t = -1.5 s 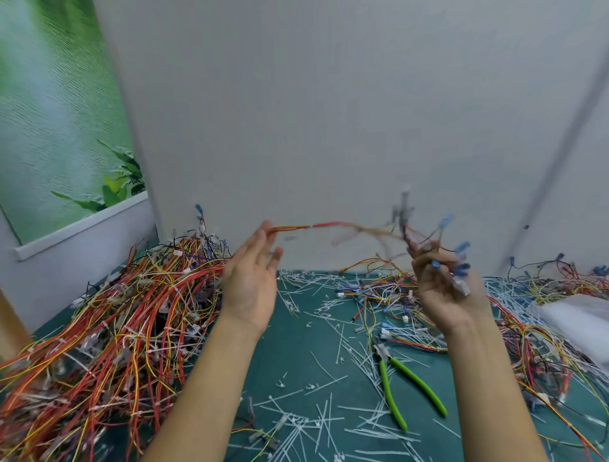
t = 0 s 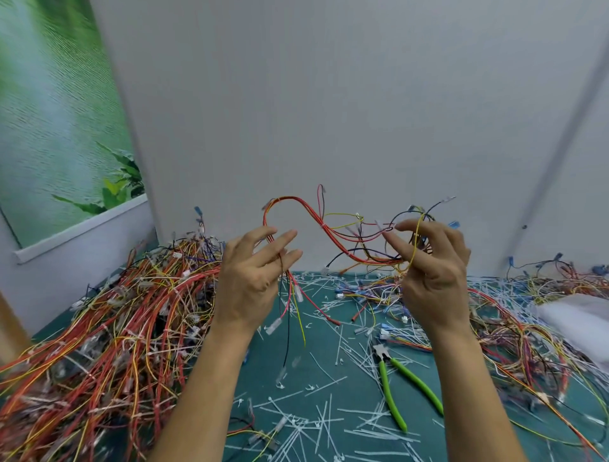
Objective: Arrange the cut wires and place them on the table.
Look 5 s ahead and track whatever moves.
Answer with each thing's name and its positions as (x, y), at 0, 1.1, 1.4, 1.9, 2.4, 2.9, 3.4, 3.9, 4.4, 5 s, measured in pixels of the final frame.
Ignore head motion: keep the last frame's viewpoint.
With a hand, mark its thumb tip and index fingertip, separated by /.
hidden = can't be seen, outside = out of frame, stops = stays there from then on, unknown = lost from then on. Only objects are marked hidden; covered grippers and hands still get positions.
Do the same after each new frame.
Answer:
red and yellow wire bundle with blue connectors: (338, 240) (356, 210) (364, 197) (358, 220) (355, 227) (355, 224) (361, 183) (350, 211) (337, 259) (337, 277)
left hand: (282, 256)/(296, 245) (256, 232)/(268, 228) (269, 231)/(282, 227) (262, 238)/(268, 236) (228, 235)/(263, 234) (227, 233)/(262, 232) (238, 221)/(258, 212) (279, 225)/(290, 217) (315, 255)/(319, 252) (270, 225)/(284, 232)
right hand: (417, 262)/(383, 232) (421, 252)/(412, 227) (405, 256)/(401, 254) (418, 259)/(409, 237) (420, 262)/(396, 244) (421, 259)/(398, 240) (415, 253)/(409, 219) (395, 246)/(382, 240) (380, 233)/(365, 253) (411, 230)/(375, 224)

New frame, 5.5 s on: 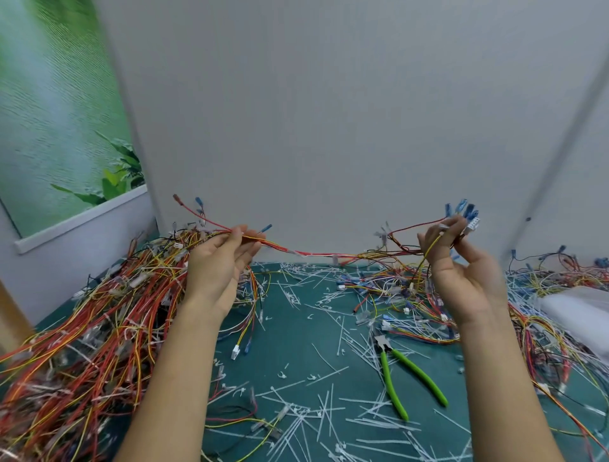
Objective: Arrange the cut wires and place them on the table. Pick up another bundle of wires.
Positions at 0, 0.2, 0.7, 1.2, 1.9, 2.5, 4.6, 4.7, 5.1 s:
red and yellow wire bundle with blue connectors: (352, 255) (353, 252) (343, 238) (339, 212) (339, 216) (346, 244) (492, 316) stops
left hand: (238, 230)/(247, 229) (235, 234)/(245, 231) (213, 229)/(222, 227) (198, 218)/(203, 217) (279, 239)/(281, 216) (254, 236)/(285, 203) unknown
right hand: (450, 228)/(428, 220) (444, 234)/(432, 221) (427, 249)/(417, 236) (431, 251)/(408, 242) (403, 250)/(380, 222) (422, 234)/(388, 222) (392, 299)/(396, 288) (406, 308)/(411, 297) (382, 271)/(391, 285)

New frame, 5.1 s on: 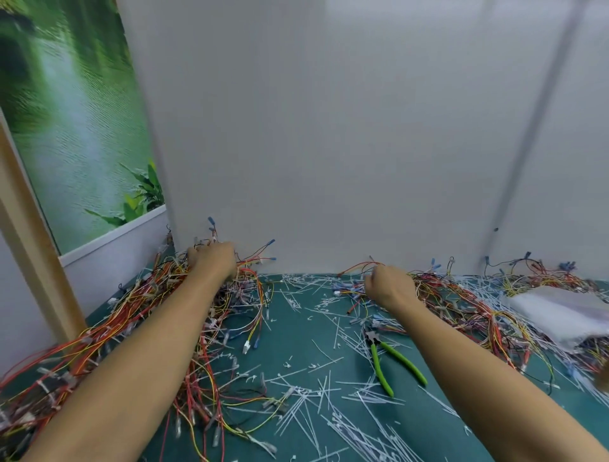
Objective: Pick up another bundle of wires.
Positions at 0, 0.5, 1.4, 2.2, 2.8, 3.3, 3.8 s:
red and yellow wire bundle with blue connectors: (224, 271) (275, 265) (290, 255) (319, 238) (297, 298) (367, 245) (328, 256)
left hand: (225, 277)/(222, 259) (289, 230)/(292, 218) (291, 192)/(289, 228) (241, 276)/(245, 279) (262, 263)/(248, 289) (238, 299)/(227, 312) (284, 245)/(312, 257)
right hand: (370, 275)/(378, 287) (278, 252)/(271, 253) (295, 252)/(281, 252) (394, 202)/(384, 210) (326, 264)/(316, 278) (382, 216)/(363, 217) (343, 243)/(329, 257)

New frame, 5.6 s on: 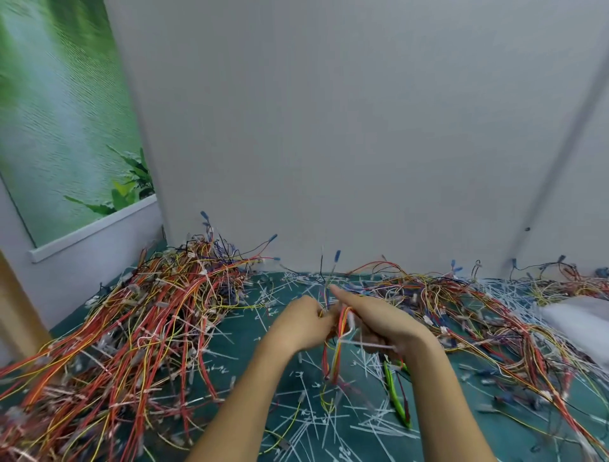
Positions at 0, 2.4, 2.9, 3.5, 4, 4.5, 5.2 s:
red and yellow wire bundle with blue connectors: (338, 329) (404, 274) (400, 278) (349, 298) (343, 293) (345, 290) (337, 290)
left hand: (343, 306)/(316, 333) (310, 248)/(321, 255) (302, 243)/(307, 253) (309, 261)/(307, 269) (326, 270)/(327, 277) (328, 264)/(334, 271) (340, 266)/(343, 275)

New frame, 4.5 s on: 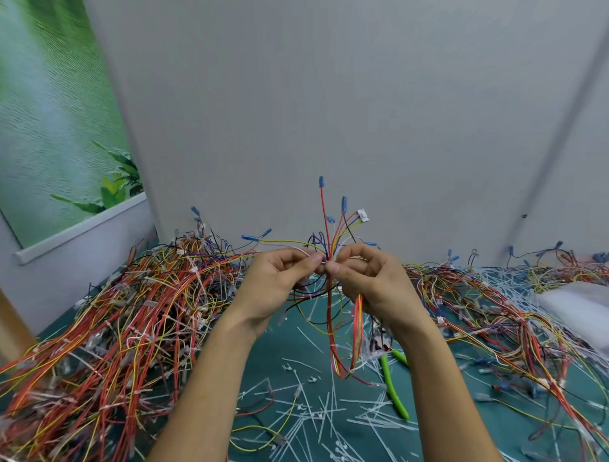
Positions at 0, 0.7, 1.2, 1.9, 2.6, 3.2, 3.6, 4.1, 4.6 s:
red and yellow wire bundle with blue connectors: (338, 283) (330, 283) (330, 285) (330, 279) (331, 289) (325, 294) (320, 276) (314, 287) (319, 288)
left hand: (320, 257)/(325, 264) (332, 258)/(336, 267) (328, 259)/(332, 266) (329, 258)/(337, 257) (310, 256)/(323, 270) (305, 255)/(310, 269) (299, 251)/(302, 269) (292, 244)/(294, 266) (262, 220)/(285, 250)
right hand: (326, 268)/(336, 262) (329, 257)/(341, 259) (333, 257)/(347, 261) (333, 253)/(355, 264) (314, 280)/(324, 257) (303, 295)/(314, 281) (294, 293)/(299, 281) (300, 283)/(304, 278) (316, 255)/(320, 262)

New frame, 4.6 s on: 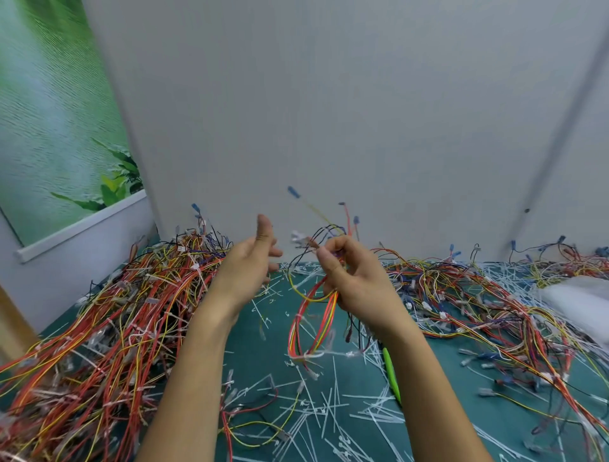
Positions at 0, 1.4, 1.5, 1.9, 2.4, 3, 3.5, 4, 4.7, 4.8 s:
red and yellow wire bundle with blue connectors: (322, 284) (348, 280) (344, 284) (321, 279) (320, 290) (300, 266) (302, 266) (312, 309) (326, 310) (327, 310)
left hand: (264, 216)/(287, 246) (342, 287)/(340, 267) (345, 286)/(349, 273) (312, 268)/(314, 263) (312, 282)/(318, 275) (296, 242)/(300, 237) (302, 236)/(307, 231) (314, 257)/(313, 287) (331, 267)/(331, 289) (330, 264)/(332, 285)
right hand: (318, 251)/(322, 257) (341, 247)/(355, 238) (339, 251)/(345, 240) (328, 263)/(334, 257) (323, 278)/(338, 268) (313, 284)/(324, 279) (305, 278)/(304, 285) (309, 274)/(310, 287) (313, 282)/(329, 296) (318, 282)/(327, 294)

